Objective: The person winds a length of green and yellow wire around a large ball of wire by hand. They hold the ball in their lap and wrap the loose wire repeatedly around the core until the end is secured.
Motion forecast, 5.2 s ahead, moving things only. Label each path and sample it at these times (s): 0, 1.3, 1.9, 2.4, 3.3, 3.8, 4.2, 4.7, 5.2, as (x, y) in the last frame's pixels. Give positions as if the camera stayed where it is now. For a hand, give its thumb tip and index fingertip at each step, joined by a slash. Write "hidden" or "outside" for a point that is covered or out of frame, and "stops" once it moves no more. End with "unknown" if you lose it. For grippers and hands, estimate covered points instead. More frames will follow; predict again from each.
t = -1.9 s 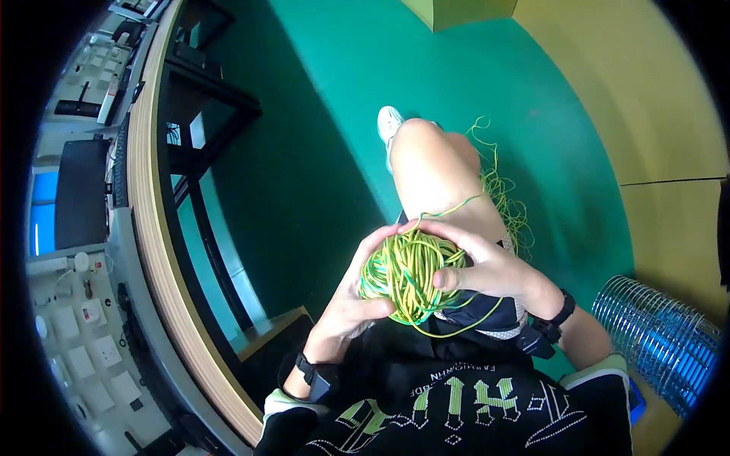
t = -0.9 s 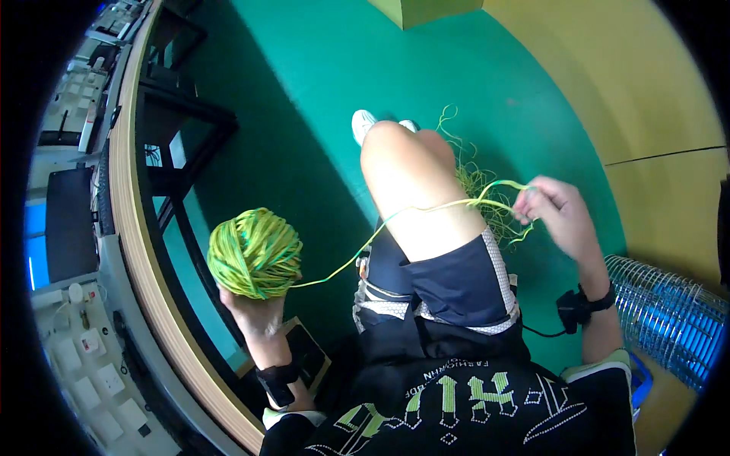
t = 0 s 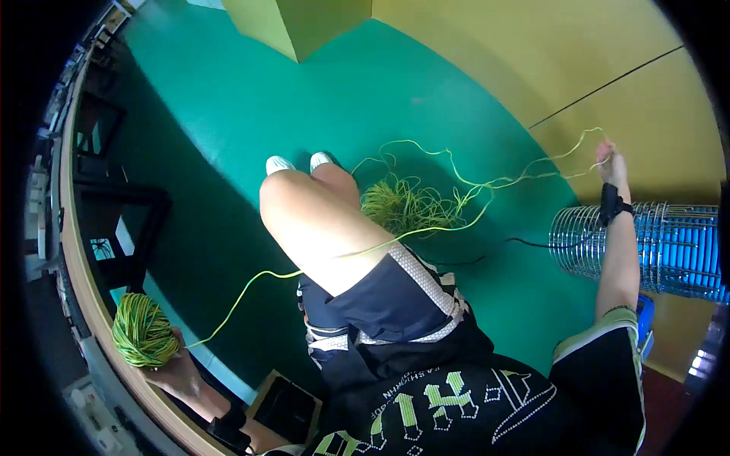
ball of green and yellow wire: (145, 332) (315, 297) (371, 284) (374, 306) (339, 283) (353, 304) (362, 321) (327, 282) (349, 289)
left hand: (136, 357)/(133, 331) (310, 323)/(295, 253) (358, 353)/(359, 243) (355, 343)/(335, 279) (363, 323)/(348, 283) (369, 349)/(370, 323) (370, 339)/(330, 295) (357, 318)/(323, 252) (334, 319)/(361, 299)
right hand: (610, 145)/(603, 138) (299, 261)/(333, 252) (343, 194)/(377, 229) (331, 240)/(358, 264) (301, 207)/(335, 223) (304, 256)/(329, 262) (332, 270)/(349, 281) (309, 280)/(320, 273) (278, 236)/(303, 241)

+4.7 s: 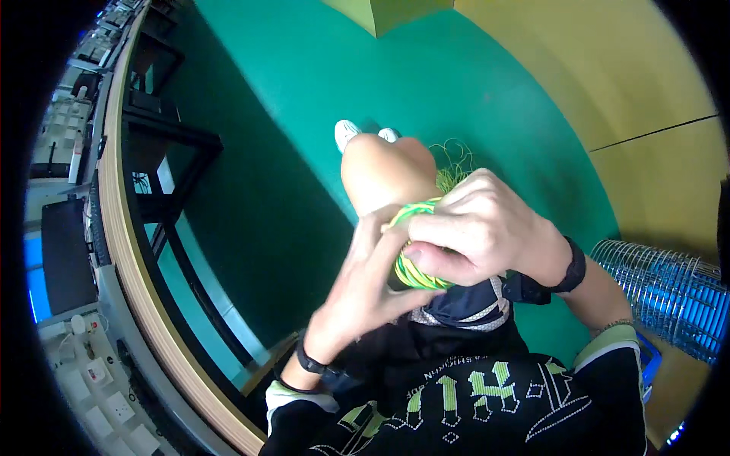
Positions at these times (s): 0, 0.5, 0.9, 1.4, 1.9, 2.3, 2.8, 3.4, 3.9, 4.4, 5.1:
ball of green and yellow wire: (424, 249) (436, 260) (421, 269) (436, 276) (432, 290) (451, 277) (423, 311) (436, 321) (447, 273) (444, 305) (461, 320)
left hand: (434, 289)/(424, 220) (408, 285)/(442, 272) (422, 281)/(388, 228) (434, 301)/(416, 241) (419, 293)/(400, 250) (431, 320)/(440, 250) (418, 319)/(405, 270) (432, 352)/(431, 304) (434, 318)/(452, 282) (430, 330)/(425, 291) (447, 362)/(457, 293)
right hand: (415, 243)/(425, 238) (386, 194)/(406, 205) (381, 195)/(394, 216) (387, 220)/(400, 228) (367, 265)/(395, 258) (400, 213)/(419, 217) (401, 255)/(410, 257) (429, 255)/(440, 267) (428, 213)/(443, 222) (417, 235)/(424, 254) (460, 265)/(459, 273)

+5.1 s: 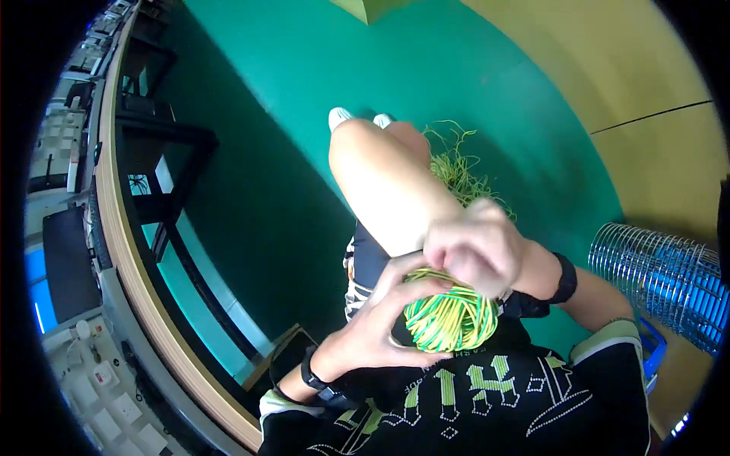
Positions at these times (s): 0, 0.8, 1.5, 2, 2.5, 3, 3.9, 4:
ball of green and yellow wire: (451, 312) (440, 260) (448, 300) (444, 313) (461, 275) (435, 288) (411, 316) (410, 314)
left hand: (440, 356)/(447, 282) (449, 278)/(419, 226) (435, 320)/(435, 279) (440, 327)/(428, 277) (437, 314)/(438, 238) (407, 313)/(419, 255) (405, 329)/(406, 277) (401, 328)/(403, 277)
right hand: (445, 253)/(446, 261) (405, 190)/(424, 211) (425, 219)/(436, 247) (424, 246)/(440, 267) (421, 216)/(428, 233) (426, 203)/(439, 229) (409, 285)/(416, 281) (418, 279)/(424, 275)

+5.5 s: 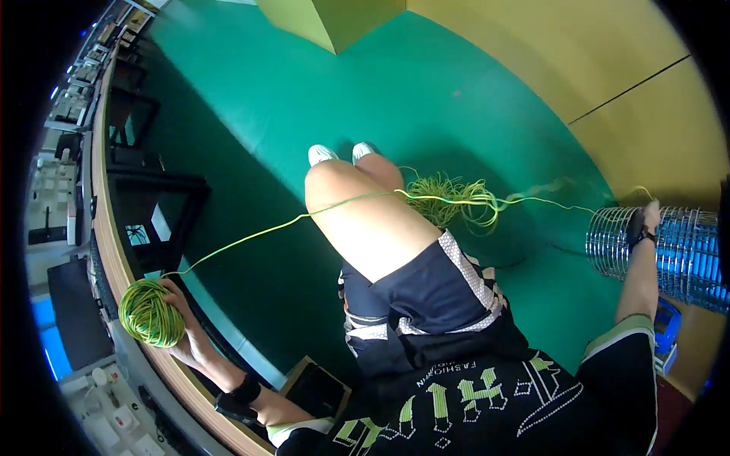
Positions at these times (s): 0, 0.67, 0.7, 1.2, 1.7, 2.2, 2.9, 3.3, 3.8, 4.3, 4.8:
ball of green and yellow wire: (153, 312) (151, 330) (156, 332) (189, 301) (441, 244) (396, 174) (428, 172) (412, 189) (530, 51) (512, 7) (364, 239)
left hand: (148, 337)/(142, 289) (134, 340)/(124, 281) (139, 335)/(130, 277) (161, 324)/(162, 259) (380, 214)/(432, 203) (347, 173)/(378, 146) (388, 164)/(386, 134) (425, 210)/(379, 145) (441, 228)/(444, 201) (386, 56)/(416, 53) (344, 267)/(328, 197)
right hand: (649, 193)/(643, 194) (451, 160)/(448, 170) (462, 144)/(454, 153) (492, 88)/(463, 101) (439, 139)/(420, 147) (520, 107)/(494, 127) (484, 244)/(484, 199) (404, 238)/(442, 137) (568, 65)/(537, 25) (565, 50)/outside (382, 276)/(370, 173)

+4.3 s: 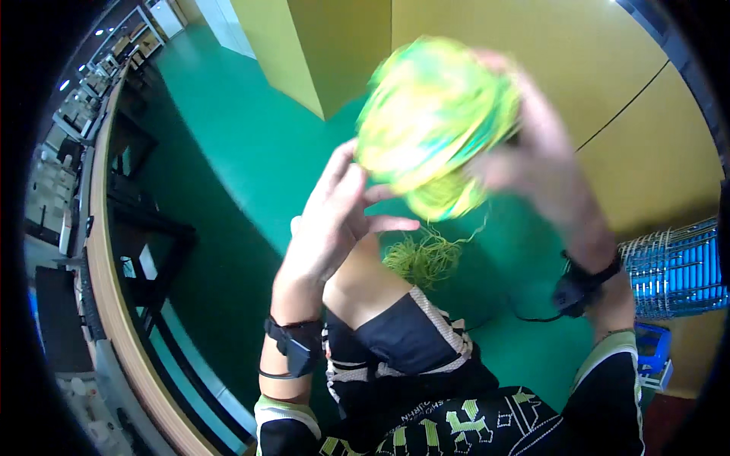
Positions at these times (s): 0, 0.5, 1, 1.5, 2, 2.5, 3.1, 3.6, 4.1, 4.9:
ball of green and yellow wire: (438, 123) (344, 293) (340, 272) (351, 296) (359, 299) (363, 293) (355, 319) (365, 325) (381, 329) (388, 336)
left hand: (358, 162)/(381, 151) (328, 312)/(315, 260) (325, 291)/(324, 269) (344, 298)/(331, 264) (362, 319)/(337, 265) (369, 322)/(353, 263) (378, 345)/(337, 302) (374, 352)/(343, 302) (391, 372)/(373, 319) (402, 374)/(380, 333)
right hand: (465, 154)/(451, 67) (358, 321)/(348, 242) (319, 315)/(284, 284) (329, 255)/(309, 249) (336, 256)/(330, 264) (348, 242)/(346, 249) (358, 320)/(350, 309) (364, 282)/(370, 284) (344, 262)/(367, 272) (346, 277)/(374, 281)

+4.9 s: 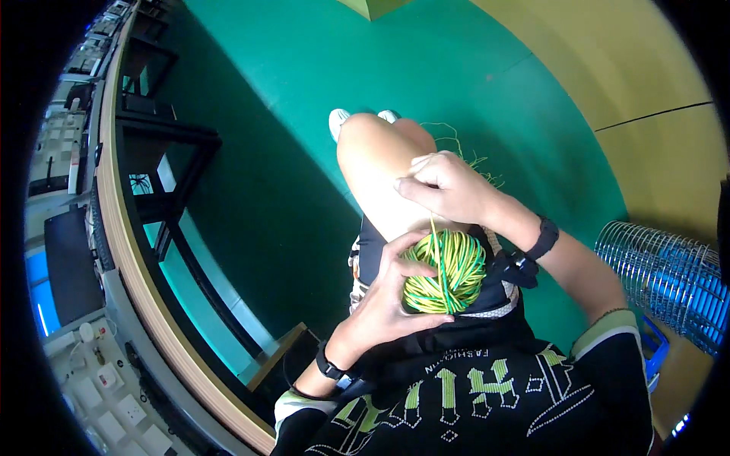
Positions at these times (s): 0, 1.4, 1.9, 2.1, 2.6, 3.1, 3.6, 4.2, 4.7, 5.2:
ball of green and yellow wire: (443, 271) (440, 312) (441, 302) (448, 308) (455, 313) (467, 343) (464, 343) (469, 325) (476, 324) (460, 332)
left hand: (448, 321)/(434, 266) (431, 331)/(433, 288) (433, 306)/(431, 265) (440, 317)/(440, 274) (444, 335)/(449, 290) (451, 368)/(461, 317) (461, 342)/(439, 293) (448, 356)/(465, 288) (447, 350)/(481, 308) (467, 337)/(434, 283)
right hand: (398, 184)/(432, 195) (464, 331)/(508, 296) (485, 410)/(523, 379) (483, 397)/(519, 367) (458, 288)/(490, 259) (455, 321)/(482, 293) (451, 295)/(458, 299) (456, 277)/(471, 280) (465, 276)/(484, 280) (433, 289)/(445, 287)

